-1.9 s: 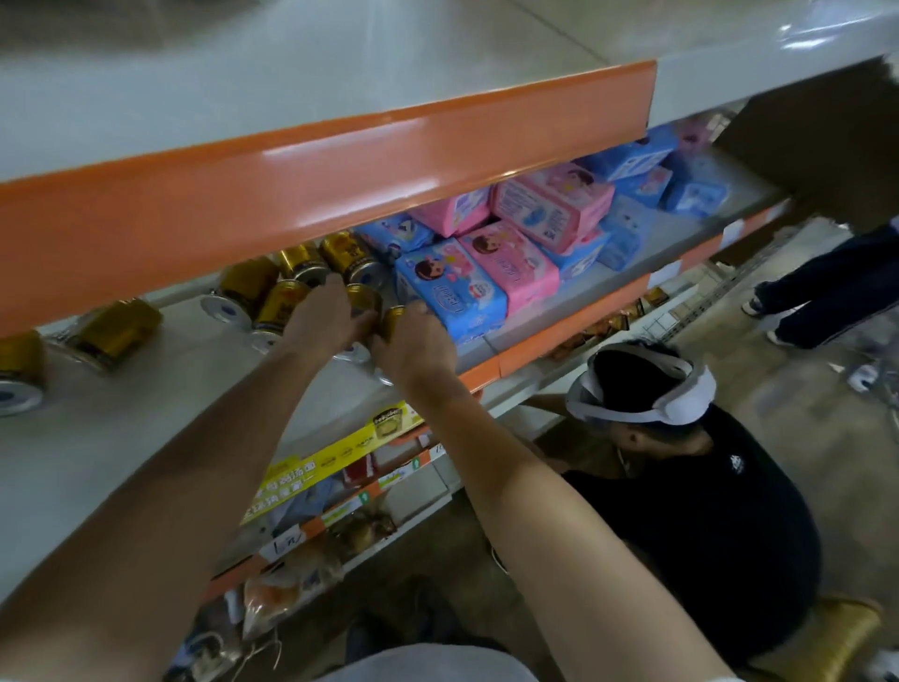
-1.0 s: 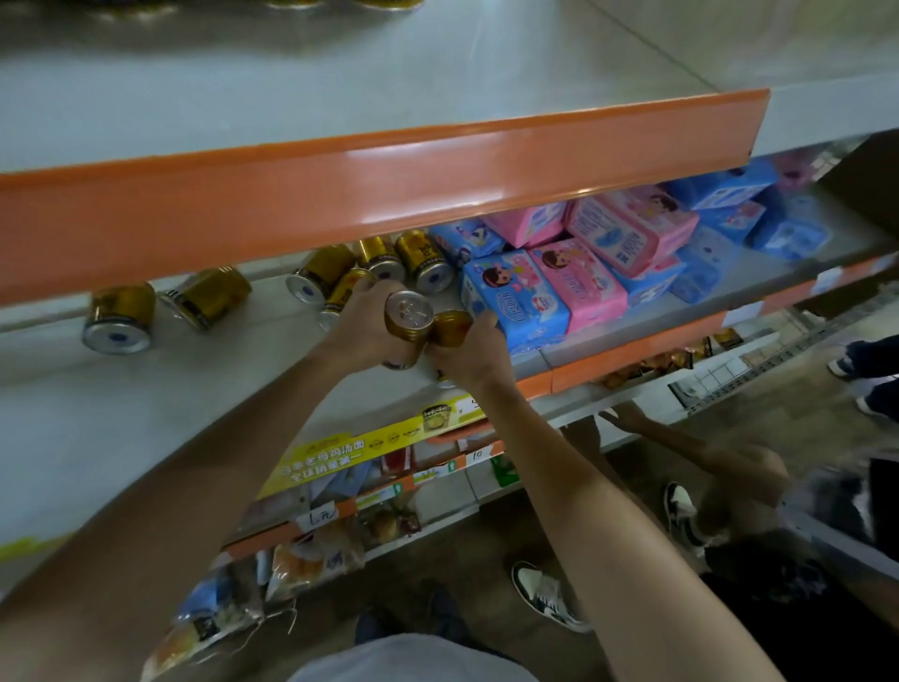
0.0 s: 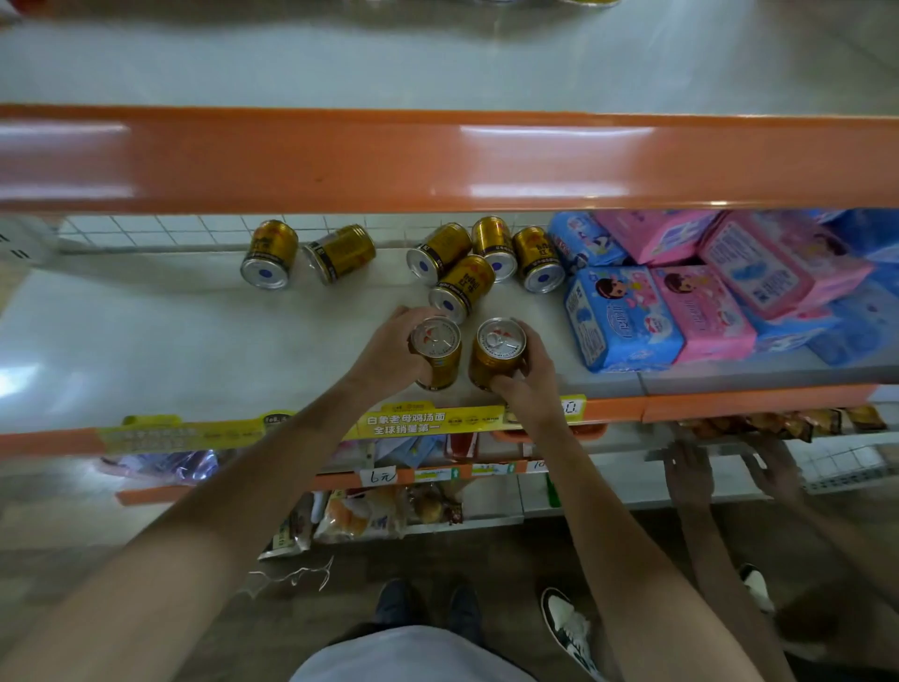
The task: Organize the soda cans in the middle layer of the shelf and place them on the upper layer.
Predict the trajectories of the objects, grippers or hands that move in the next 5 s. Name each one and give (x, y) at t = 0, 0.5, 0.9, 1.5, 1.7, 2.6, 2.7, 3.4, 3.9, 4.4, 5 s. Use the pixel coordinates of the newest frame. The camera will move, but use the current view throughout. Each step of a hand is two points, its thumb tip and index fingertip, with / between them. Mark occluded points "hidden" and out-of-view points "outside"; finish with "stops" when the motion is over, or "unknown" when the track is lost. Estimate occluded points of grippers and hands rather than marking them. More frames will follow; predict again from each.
gold Red Bull can: (437, 352) (436, 353) (435, 352) (428, 347) (422, 349) (246, 364) (178, 294) outside outside outside outside
gold Red Bull can: (497, 353) (503, 340) (498, 345) (500, 345) (489, 344) (428, 356) (420, 316) outside outside outside outside
left hand: (427, 383)/(438, 321) (427, 383)/(439, 324) (447, 388)/(431, 323) (456, 370)/(425, 327) (453, 373)/(427, 329) (185, 510)/(190, 344) (48, 492)/(84, 261) unknown
right hand: (488, 383)/(504, 332) (464, 352)/(528, 336) (470, 368)/(515, 324) (478, 359)/(506, 322) (470, 357)/(496, 321) (322, 450)/(371, 386) (286, 425)/(349, 361) outside outside outside outside

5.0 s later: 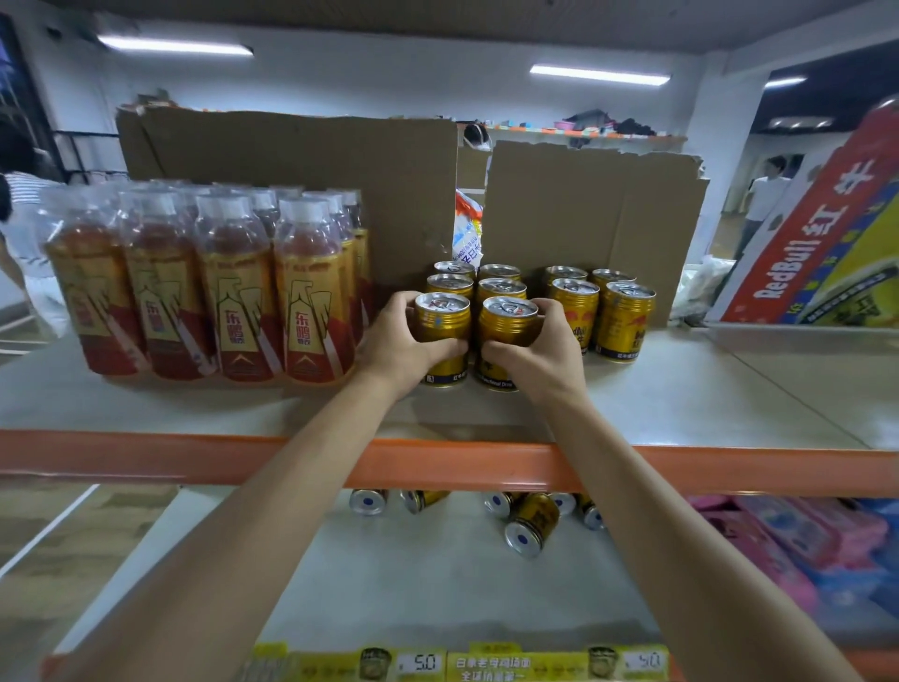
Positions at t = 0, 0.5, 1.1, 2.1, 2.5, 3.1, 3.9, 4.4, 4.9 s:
gold Red Bull can: (441, 337) (443, 332) (455, 377) stops
gold Red Bull can: (506, 342) (503, 338) (522, 324) (508, 374) stops
gold Red Bull can: (503, 502) (503, 502) (503, 502) (503, 502) (503, 502) (503, 502) (520, 486) (504, 492) (498, 538)
gold Red Bull can: (532, 523) (532, 523) (532, 523) (532, 523) (532, 523) (532, 523) (534, 524) (557, 538) (569, 558)
left hand: (477, 344)/(432, 300) (475, 340)/(439, 303) (438, 380)/(402, 338) (423, 610)/(397, 597) (471, 589)/(449, 587) (499, 508)/(496, 492) (518, 486)/(509, 495) (526, 498)/(502, 494) (503, 571)/(486, 516)
right hand: (485, 347)/(524, 302) (483, 350)/(523, 307) (447, 379)/(473, 323) (487, 627)/(502, 566) (532, 600)/(547, 558) (552, 533)/(568, 540) (515, 506)/(536, 519) (547, 547)/(557, 525) (558, 594)/(565, 539)

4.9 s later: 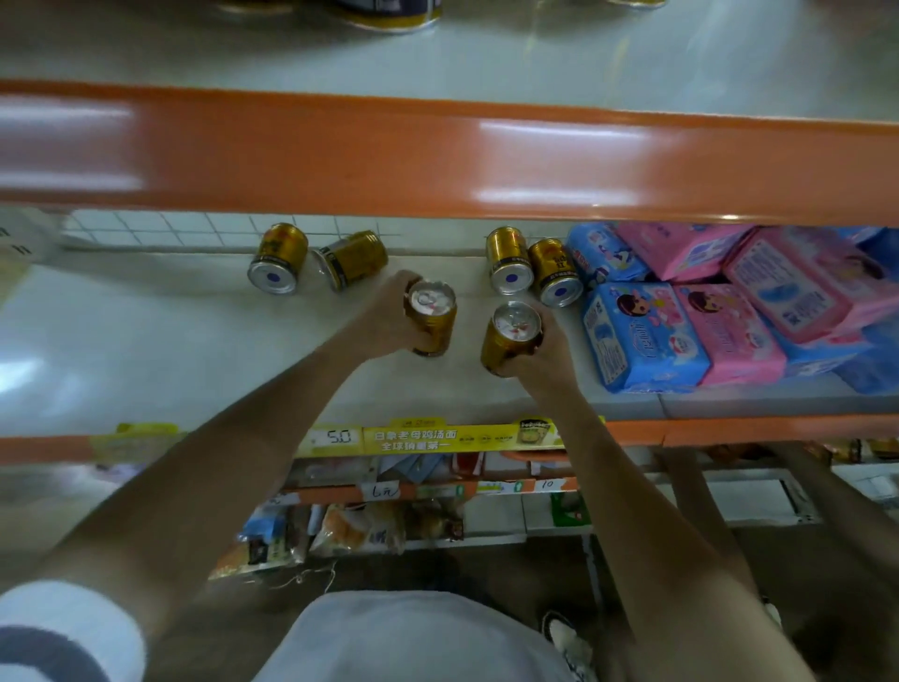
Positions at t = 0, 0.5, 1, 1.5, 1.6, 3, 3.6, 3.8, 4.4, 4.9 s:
gold Red Bull can: (431, 318) (423, 339) (423, 343) (427, 341) (427, 341) (427, 384) (417, 391) (436, 421) outside outside
gold Red Bull can: (511, 337) (504, 348) (499, 351) (494, 348) (494, 347) (553, 420) (639, 382) (658, 386) outside outside
left hand: (433, 351)/(418, 293) (441, 366)/(416, 307) (415, 375)/(430, 315) (446, 370)/(426, 318) (446, 371)/(426, 319) (473, 412)/(438, 342) (491, 473)/(449, 304) (479, 529)/(511, 307) outside outside
right hand: (492, 374)/(511, 318) (475, 369)/(511, 325) (481, 371)/(512, 327) (463, 360)/(502, 328) (465, 361)/(502, 329) (503, 421)/(543, 378) (555, 372)/(636, 260) (574, 378)/(653, 246) outside outside

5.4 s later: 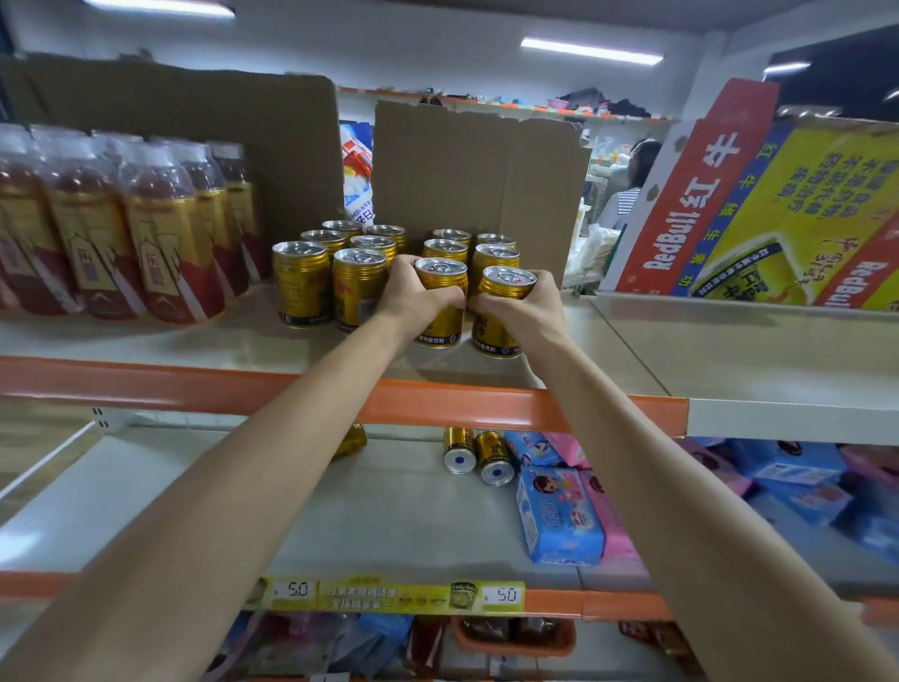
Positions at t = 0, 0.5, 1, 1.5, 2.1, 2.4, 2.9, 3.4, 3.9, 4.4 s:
gold Red Bull can: (438, 301) (447, 298) (452, 294) (452, 291) (450, 283) (499, 297) stops
left hand: (469, 299)/(429, 266) (463, 306)/(424, 249) (452, 300)/(435, 260) (443, 300)/(436, 263) (447, 313)/(429, 246) (413, 292)/(399, 290) (259, 451)/(249, 451) (162, 640)/(146, 644) (153, 671)/outside (213, 555)/(204, 572)
right hand: (462, 305)/(495, 285) (483, 313)/(519, 284) (482, 313)/(519, 280) (478, 308)/(509, 272) (475, 299)/(518, 273) (500, 279)/(506, 281) (375, 464)/(392, 445) (275, 677)/(308, 659) outside (282, 586)/(298, 566)

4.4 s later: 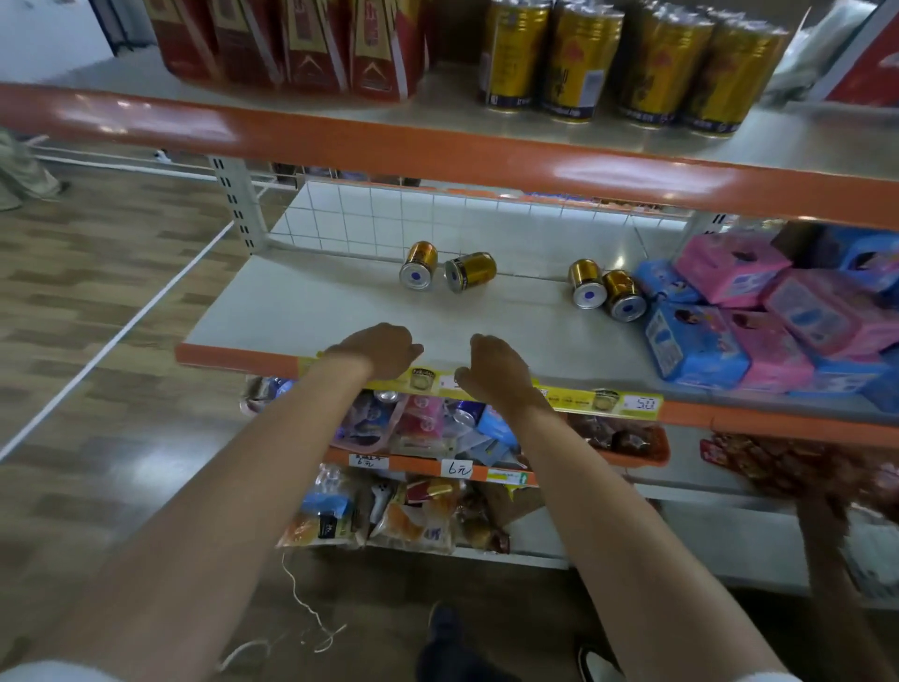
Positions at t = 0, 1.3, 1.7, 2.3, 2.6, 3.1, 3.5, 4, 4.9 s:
gold Red Bull can: (419, 264) (422, 263) (421, 265) (424, 303) (414, 310) (399, 319) (404, 324) (409, 331) (410, 317)
gold Red Bull can: (471, 270) (469, 268) (468, 292) (486, 306) (479, 316) (488, 324) (480, 323) stops
left hand: (408, 340)/(396, 356) (427, 291)/(424, 259) (433, 243)/(405, 247) (431, 311)/(426, 291) (421, 325)/(420, 284) (398, 337)/(401, 296) (401, 328)/(409, 293) (391, 334)/(425, 307) (425, 334)/(408, 298)
right hand: (468, 369)/(476, 358) (456, 278)/(456, 254) (462, 311)/(456, 285) (471, 297)/(492, 302) (466, 307)/(478, 316) (471, 336)/(497, 307) (459, 333)/(488, 299) (462, 331)/(488, 304) (460, 333)/(491, 309)

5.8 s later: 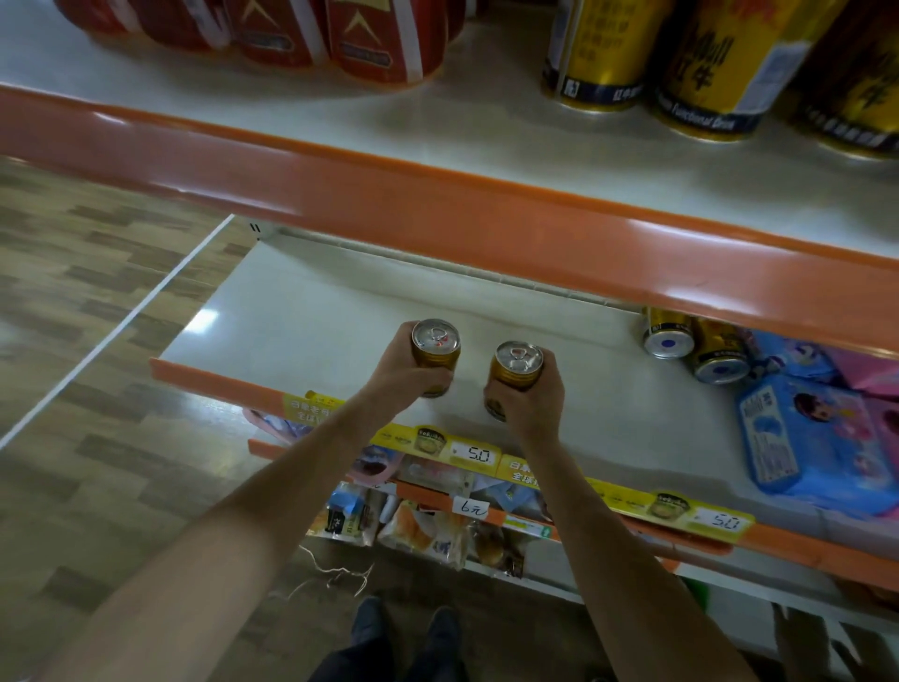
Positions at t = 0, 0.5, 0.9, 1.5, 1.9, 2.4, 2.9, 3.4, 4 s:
gold Red Bull can: (434, 354) (414, 394) (346, 474) (342, 456) (375, 236) outside outside (603, 45) (607, 46)
gold Red Bull can: (513, 378) (496, 420) (464, 503) (516, 490) (642, 311) (874, 112) outside (768, 71) (785, 72)
left hand: (446, 385)/(433, 335) (426, 428)/(411, 365) (367, 505)/(350, 427) (367, 519)/(372, 366) (444, 311)/(447, 63) unknown
right hand: (489, 390)/(517, 360) (460, 427)/(505, 399) (420, 503)/(483, 460) (456, 484)/(527, 433) (503, 293)/(668, 172) (717, 27)/outside outside (659, 62)/outside (684, 104)/outside

